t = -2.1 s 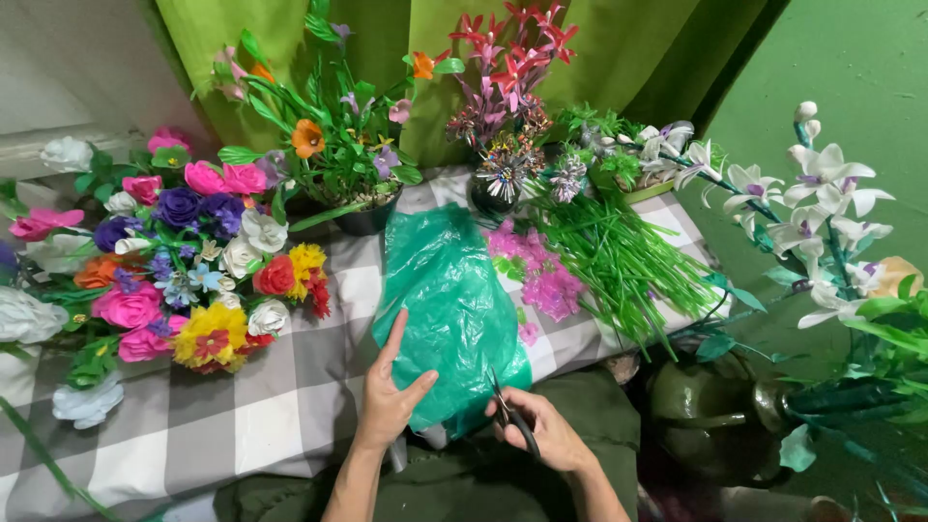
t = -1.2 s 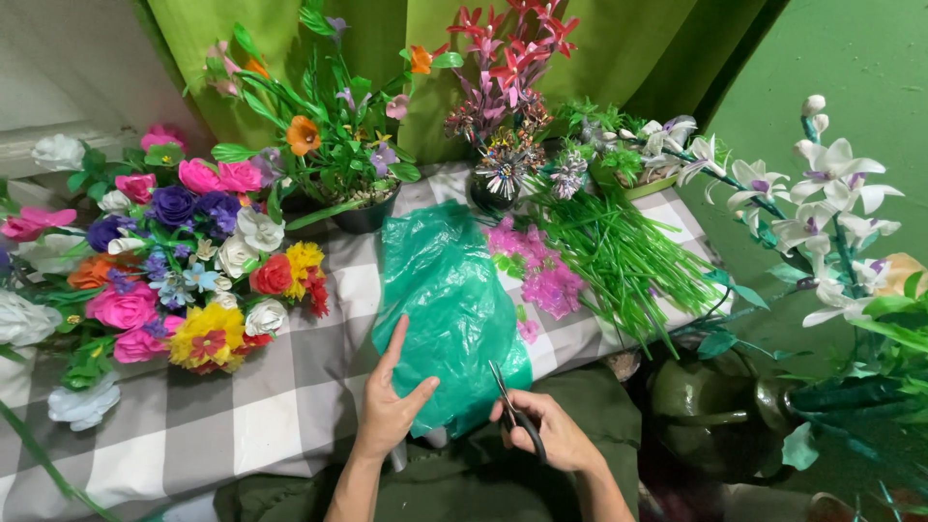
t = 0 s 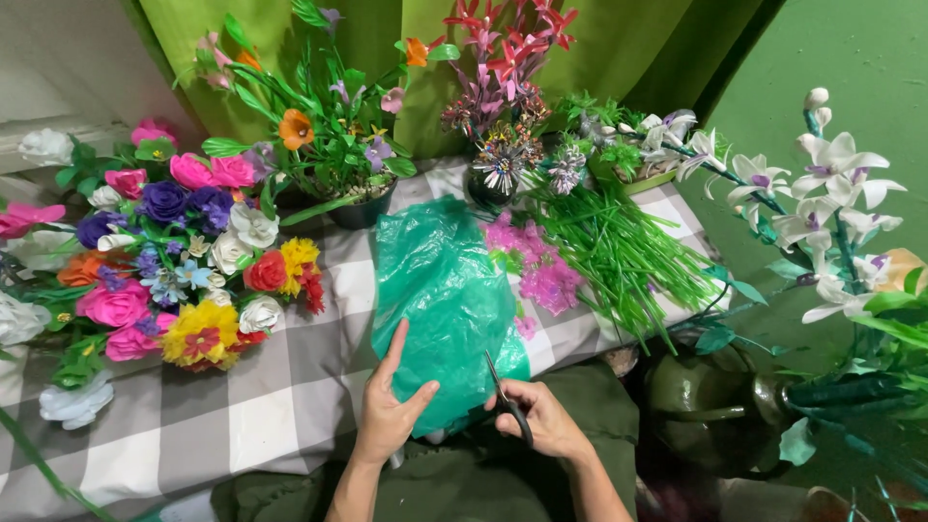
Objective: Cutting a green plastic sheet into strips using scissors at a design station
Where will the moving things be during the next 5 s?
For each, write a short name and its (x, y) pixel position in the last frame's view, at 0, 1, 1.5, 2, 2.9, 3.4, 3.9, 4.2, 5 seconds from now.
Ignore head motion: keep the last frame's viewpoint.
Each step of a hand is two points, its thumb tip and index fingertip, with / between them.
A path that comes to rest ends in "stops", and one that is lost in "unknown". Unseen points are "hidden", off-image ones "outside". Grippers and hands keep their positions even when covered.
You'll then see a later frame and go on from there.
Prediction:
black-handled scissors: (505, 399) (503, 395) (501, 392) (503, 391) (499, 393) (498, 383) (499, 379) (496, 376) (495, 368)
long green plastic sheet: (445, 329) (448, 336) (448, 343) (446, 348) (443, 356) (442, 357) (441, 360) (439, 364) (438, 374)
left hand: (436, 381)/(403, 324) (442, 396)/(419, 336) (445, 406)/(421, 345) (448, 415)/(424, 352) (446, 422)/(423, 358) (446, 423)/(423, 359) (444, 428)/(426, 363) (441, 434)/(426, 368) (436, 447)/(427, 381)
right hand: (497, 420)/(491, 413) (490, 413)/(510, 412) (488, 409)/(503, 409) (488, 406)/(511, 407) (481, 410)/(515, 409) (479, 397)/(508, 397) (479, 389)/(506, 392) (475, 390)/(507, 393) (477, 376)/(509, 386)

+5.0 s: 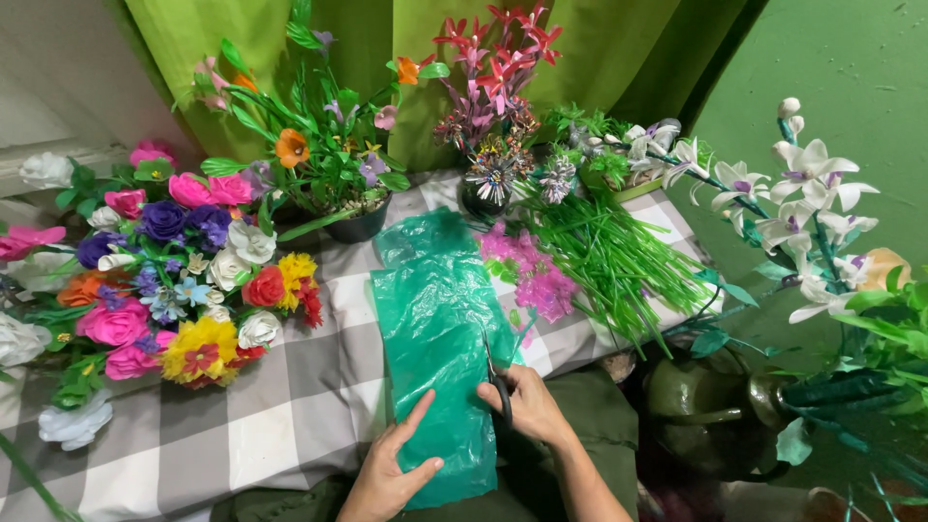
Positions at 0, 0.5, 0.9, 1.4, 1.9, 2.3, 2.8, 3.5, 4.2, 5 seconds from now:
black-handled scissors: (494, 377) (495, 368) (560, 327) (556, 269) (549, 274) stops
long green plastic sheet: (438, 384) (434, 388) (346, 392) (321, 381) (333, 375) (339, 379) (353, 380) (314, 370) (296, 389) (296, 389)
long green plastic sheet: (425, 238) (425, 238) (425, 238) (425, 238) (425, 238) (425, 238) (425, 238) (425, 238) (456, 325) (455, 320)
green plastic scrap: (506, 339) (506, 339) (523, 312) (521, 301) (511, 299) (546, 305) (609, 431) stops
left hand: (438, 458)/(428, 392) (427, 457)/(420, 391) (313, 447)/(306, 384) (281, 428)/(273, 376) (296, 413)/(284, 365) (302, 406)/(292, 356) (333, 389)/(325, 332) (266, 448)/(275, 400) (437, 334)/(423, 293) (436, 323)/(428, 298)
right hand: (477, 386)/(509, 395) (474, 379)/(491, 387) (533, 340)/(543, 330) (552, 286)/(561, 257) (496, 341)/(499, 287) (573, 305)/(567, 285) (574, 356)/(586, 310) (447, 288)/(443, 264) (474, 312)/(484, 276) (467, 290)/(483, 278)

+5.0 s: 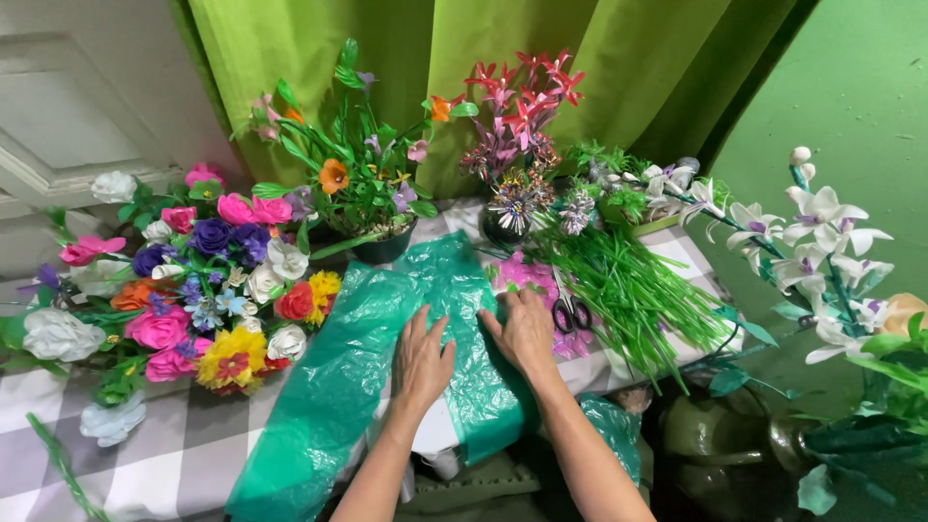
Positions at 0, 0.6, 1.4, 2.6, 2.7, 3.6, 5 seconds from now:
long green plastic sheet: (471, 342) (479, 338) (458, 322) (496, 330) (498, 328) (489, 327) (475, 361)
left hand: (452, 345)/(446, 320) (446, 337)/(443, 307) (443, 318)/(424, 302) (409, 307)/(398, 285) (424, 301)/(410, 283) (456, 388)/(441, 357) (468, 456)/(458, 405)
right hand: (484, 314)/(500, 303) (484, 299)/(493, 279) (508, 323)/(499, 298) (620, 385)/(619, 381) (615, 383)/(628, 401) (533, 408)/(537, 388) (534, 389)/(510, 356)

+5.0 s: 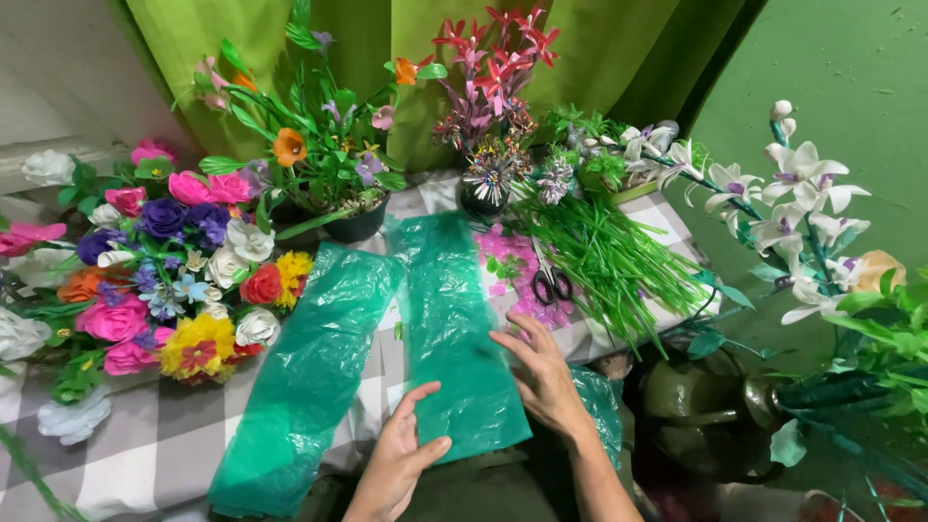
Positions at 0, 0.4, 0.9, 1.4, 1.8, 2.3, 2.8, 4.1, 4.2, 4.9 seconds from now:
long green plastic sheet: (454, 341) (451, 350) (434, 287) (436, 295) (438, 294) (440, 294) (437, 330) (464, 358) (462, 355) (455, 349)
left hand: (452, 435)/(440, 385) (428, 419)/(425, 361) (421, 354)/(410, 324) (476, 373)/(465, 332) (471, 369)/(463, 328) (457, 362)/(456, 338) (410, 326)/(431, 334) (418, 340)/(429, 341) (419, 343)/(418, 304) (410, 325)/(421, 305)
right hand: (517, 365)/(492, 333) (519, 400)/(469, 364) (466, 310)/(490, 326) (471, 305)/(487, 322) (479, 361)/(467, 331) (481, 346)/(472, 332) (494, 361)/(481, 358) (487, 323)/(482, 317) (490, 324)/(486, 322) (486, 315)/(482, 321)

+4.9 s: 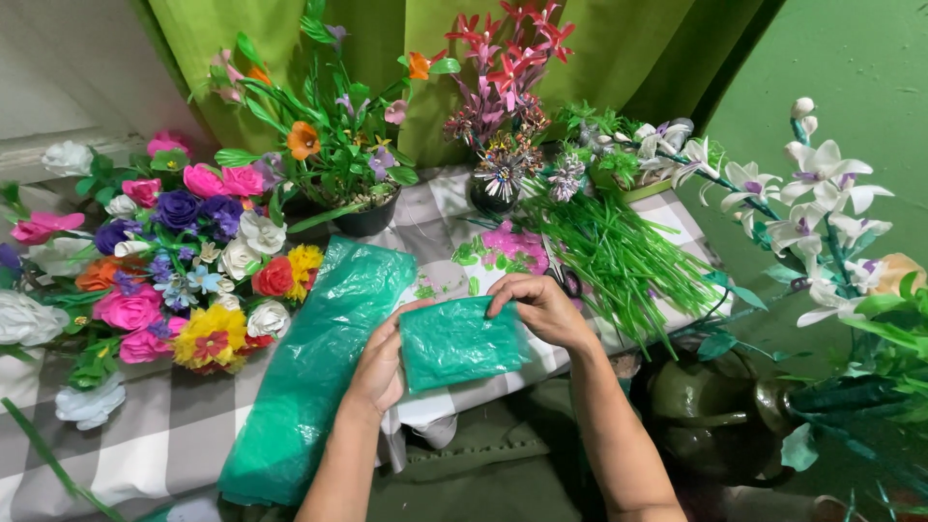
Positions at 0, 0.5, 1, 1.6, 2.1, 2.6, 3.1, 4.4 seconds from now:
black-handled scissors: (561, 271) (561, 271) (561, 271) (561, 271) (561, 271) (561, 271) (558, 268) (499, 350)
long green plastic sheet: (463, 342) (462, 342) (446, 322) (447, 316) (457, 323) (448, 316) (427, 317) (405, 293)
left hand: (418, 318)/(429, 298) (447, 337)/(423, 292) (432, 325)/(390, 287) (440, 346)/(402, 303) (443, 357)/(440, 321) (437, 354)/(433, 323) (447, 337)/(435, 322) (439, 300)/(416, 297)
right hand: (494, 309)/(490, 315) (510, 306)/(483, 318) (479, 312)/(478, 268) (481, 314)/(476, 294) (491, 333)/(483, 326) (483, 307)/(481, 315) (547, 274)/(559, 267) (484, 372)/(480, 344)

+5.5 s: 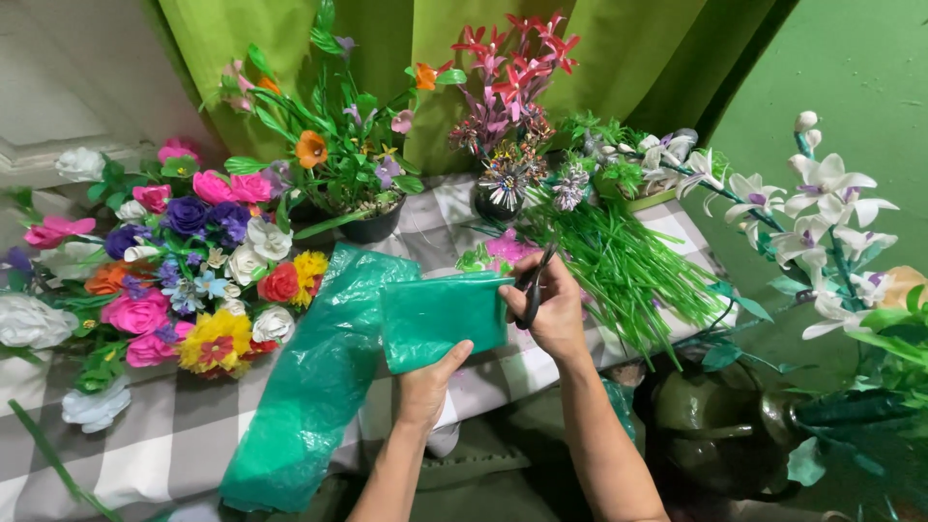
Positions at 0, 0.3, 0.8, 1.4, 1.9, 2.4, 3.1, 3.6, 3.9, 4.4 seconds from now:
black-handled scissors: (534, 286) (542, 298) (537, 291) (517, 320) (495, 365) stops
long green plastic sheet: (444, 319) (451, 330) (448, 321) (428, 311) (421, 311) (421, 312) (421, 315) (426, 320) (432, 323) (436, 329)
left hand: (472, 345)/(445, 311) (478, 359)/(471, 351) (471, 347)/(471, 351) (466, 337)/(447, 313) (459, 331)/(446, 323) (467, 333)/(450, 322) (468, 333)/(454, 323) (474, 338)/(464, 334) (476, 343)/(469, 342) (482, 350)/(472, 337)
right hand: (501, 288)/(519, 266) (503, 313)/(520, 287) (502, 296)/(519, 277) (485, 335)/(498, 308) (473, 388)/(482, 375) (473, 389)/(481, 377) (469, 386)/(484, 379) (472, 383)/(483, 377) (476, 380)/(475, 372) (474, 377)/(505, 375)

